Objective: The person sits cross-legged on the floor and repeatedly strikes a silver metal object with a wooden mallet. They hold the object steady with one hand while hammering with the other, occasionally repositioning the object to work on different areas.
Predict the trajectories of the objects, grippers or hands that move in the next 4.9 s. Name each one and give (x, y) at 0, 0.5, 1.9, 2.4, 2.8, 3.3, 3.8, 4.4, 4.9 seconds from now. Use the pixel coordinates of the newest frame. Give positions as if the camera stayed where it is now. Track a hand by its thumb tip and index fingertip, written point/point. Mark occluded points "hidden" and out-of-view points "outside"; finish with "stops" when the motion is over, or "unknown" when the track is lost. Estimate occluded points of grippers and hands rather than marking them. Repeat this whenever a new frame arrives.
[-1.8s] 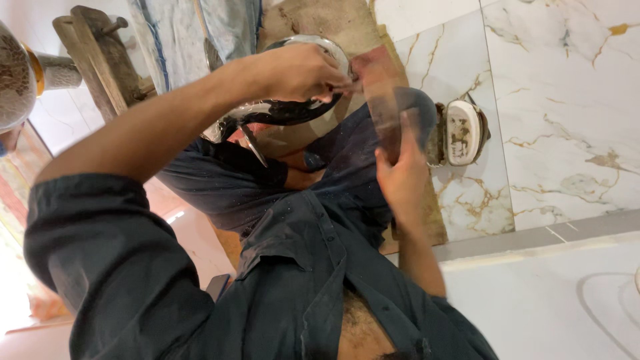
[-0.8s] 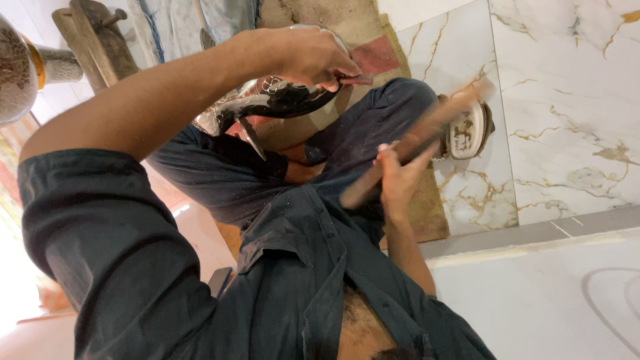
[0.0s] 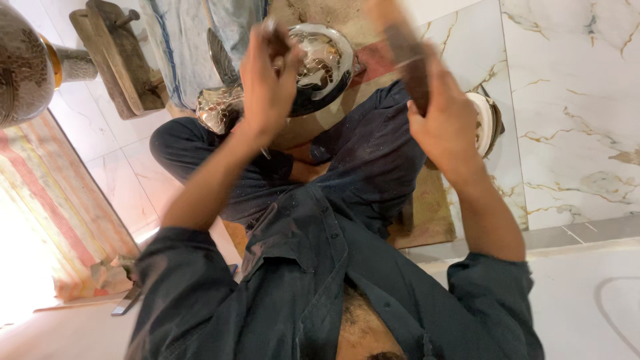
flat wooden mallet: (416, 75) (341, 41) (408, 132) (390, 128) (413, 117) (458, 63) (441, 78) (345, 45) (433, 52)
small metal chisel: (276, 42) (274, 80) (350, 88) (355, 65) (355, 67) (325, 46) (290, 57) (273, 80) (306, 62)
silver metal fish sculpture: (285, 78) (282, 87) (288, 87) (286, 89) (286, 91) (286, 84) (284, 87) (280, 89) (283, 92)
left hand: (306, 51)/(292, 31) (296, 69)/(271, 59) (331, 102)/(351, 85) (336, 77)/(356, 64) (339, 76)/(351, 70) (325, 66)/(327, 38) (306, 60)/(297, 40) (296, 72)/(278, 70) (312, 71)/(309, 49)
right hand: (413, 106)/(416, 50) (371, 57)/(359, 16) (381, 144)/(422, 113) (382, 143)/(407, 95) (396, 125)/(457, 80) (428, 76)/(464, 19) (432, 69)/(411, 18) (389, 42)/(348, 21) (413, 56)/(394, 22)

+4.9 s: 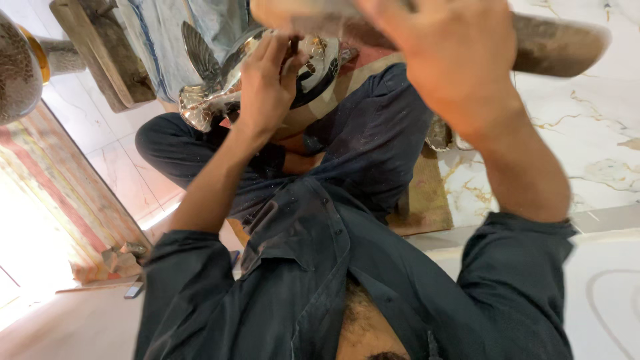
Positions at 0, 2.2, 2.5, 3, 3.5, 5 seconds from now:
flat wooden mallet: (425, 30) (357, 113) (405, 102) (437, 113) (431, 64) (413, 41)
small metal chisel: (293, 45) hidden (330, 9) (352, 50) (329, 25) (268, 57)
right hand: (405, 35)/outside (362, 113)/(339, 68) (373, 113)/(411, 64) (395, 118)/(447, 86) (416, 72)/(436, 18) (409, 20)/outside

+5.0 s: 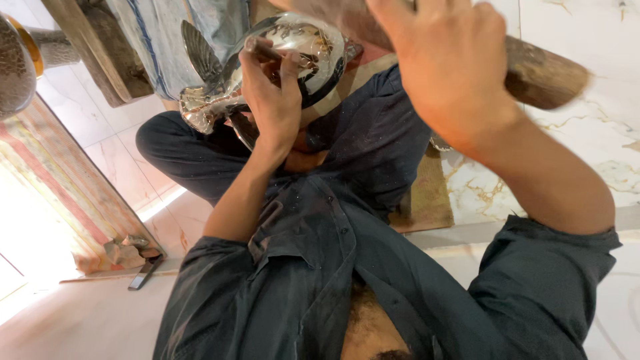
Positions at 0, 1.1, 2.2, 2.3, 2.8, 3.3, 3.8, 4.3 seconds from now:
flat wooden mallet: (425, 40) (433, 26) (409, 99) (417, 102) (463, 110) (448, 103) (430, 104) (419, 117)
small metal chisel: (270, 53) (300, 23) (349, 29) (345, 6) (365, 59) (367, 53) (354, 19) hidden
silver metal fish sculpture: (275, 72) (277, 74) (280, 79) (282, 78) (277, 85) (275, 85) (280, 83) (283, 75)
left hand: (291, 52)/(270, 45) (310, 46)/(305, 23) (339, 50)/(350, 27) (336, 38)/(352, 9) (346, 74)/(366, 62) (345, 71)/(353, 63) (351, 36)/(353, 32) (294, 19)/(288, 19)
right hand: (422, 17)/outside (437, 25)/outside (394, 116)/(426, 65) (386, 119)/(431, 73) (409, 115)/(468, 87) (406, 124)/(451, 87) (408, 121)/(452, 76) (394, 130)/(437, 80)

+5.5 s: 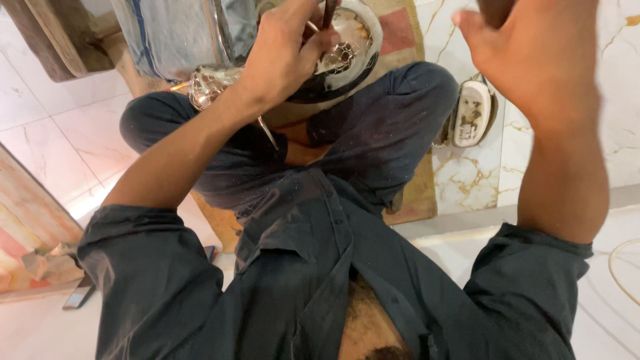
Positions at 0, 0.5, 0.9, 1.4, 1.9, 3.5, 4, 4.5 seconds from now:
flat wooden mallet: (498, 15) (501, 37) (492, 44) (480, 66) (482, 58) (488, 34) (497, 39) (439, 119)
small metal chisel: (328, 14) (330, 20) (339, 14) (349, 8) (381, 21) (325, 18) (365, 18) (385, 70)
silver metal fish sculpture: (298, 62) (300, 62) (301, 62) (297, 66) (293, 68) (292, 65) (291, 65) (285, 72)
left hand: (335, 34)/(323, 16) (329, 40)/(324, 16) (312, 3)/outside (348, 21)/(341, 21) (363, 44)/(373, 29) (338, 31)/(327, 19) (349, 46)/(362, 19) (361, 82)/(378, 74)
right hand: (483, 34)/(510, 42) (477, 35)/(494, 18) (455, 76)/(497, 18) (460, 74)/(480, 15) (448, 82)/(490, 30) (445, 45)/outside (460, 70)/(500, 16) (414, 123)/(477, 107)

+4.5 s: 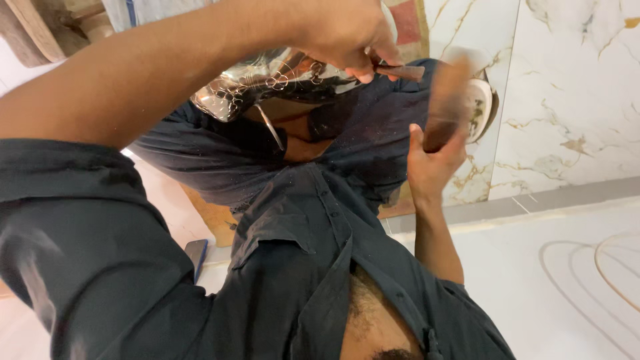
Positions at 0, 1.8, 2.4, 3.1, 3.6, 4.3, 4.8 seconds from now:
flat wooden mallet: (443, 120) (479, 19) (503, 47) (450, 118) (424, 124) (475, 77) (514, 47)
small metal chisel: (396, 71) (327, 19) (347, 25) (390, 65) (384, 51) (374, 29) (350, 13)
silver metal fish sculpture: (294, 68) (302, 60) (303, 63) (297, 70) (300, 65) (305, 58) (308, 45)
left hand: (370, 82)/(388, 73) (336, 35)/(324, 17) (349, 42)/(346, 24) (369, 76)/(372, 66) unknown
right hand: (418, 122)/(482, 111) (500, 28)/(516, 22) (471, 49)/(495, 32) (403, 127)/(462, 111) (386, 138)/(438, 114) (454, 95)/(503, 48) (510, 77)/(523, 44)

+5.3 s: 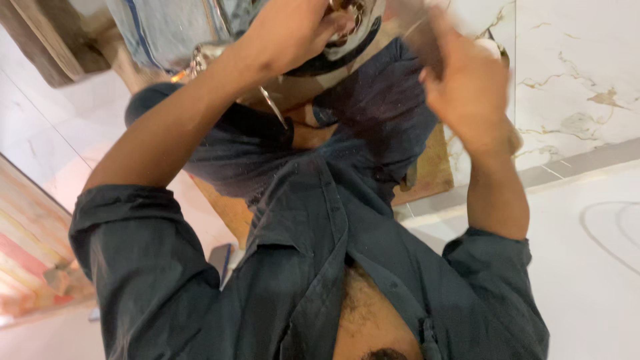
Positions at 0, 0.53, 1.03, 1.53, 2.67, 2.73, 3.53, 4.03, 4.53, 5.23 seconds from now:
flat wooden mallet: (445, 65) (488, 39) (412, 106) (436, 113) (484, 25) (471, 19) (316, 44) (336, 90) (454, 15) (326, 53)
small metal chisel: (338, 6) (361, 7) (378, 53) (378, 58) hidden hidden hidden (279, 61) (269, 45) hidden
silver metal fish sculpture: (294, 40) (296, 40) (279, 48) (280, 52) hidden hidden (248, 60) (260, 40) (260, 37) (252, 41)
left hand: (349, 20)/(343, 5) (354, 27)/(362, 3) (364, 68)/(383, 62) (364, 74)/(380, 65) unknown
right hand: (426, 73)/(447, 8) (449, 51)/outside (388, 118)/(463, 92) (390, 116)/(462, 95) (474, 42)/(478, 7) (470, 38)/(473, 11) (378, 32)/(321, 16) (281, 98)/(217, 101) outside (284, 68)/(225, 57)

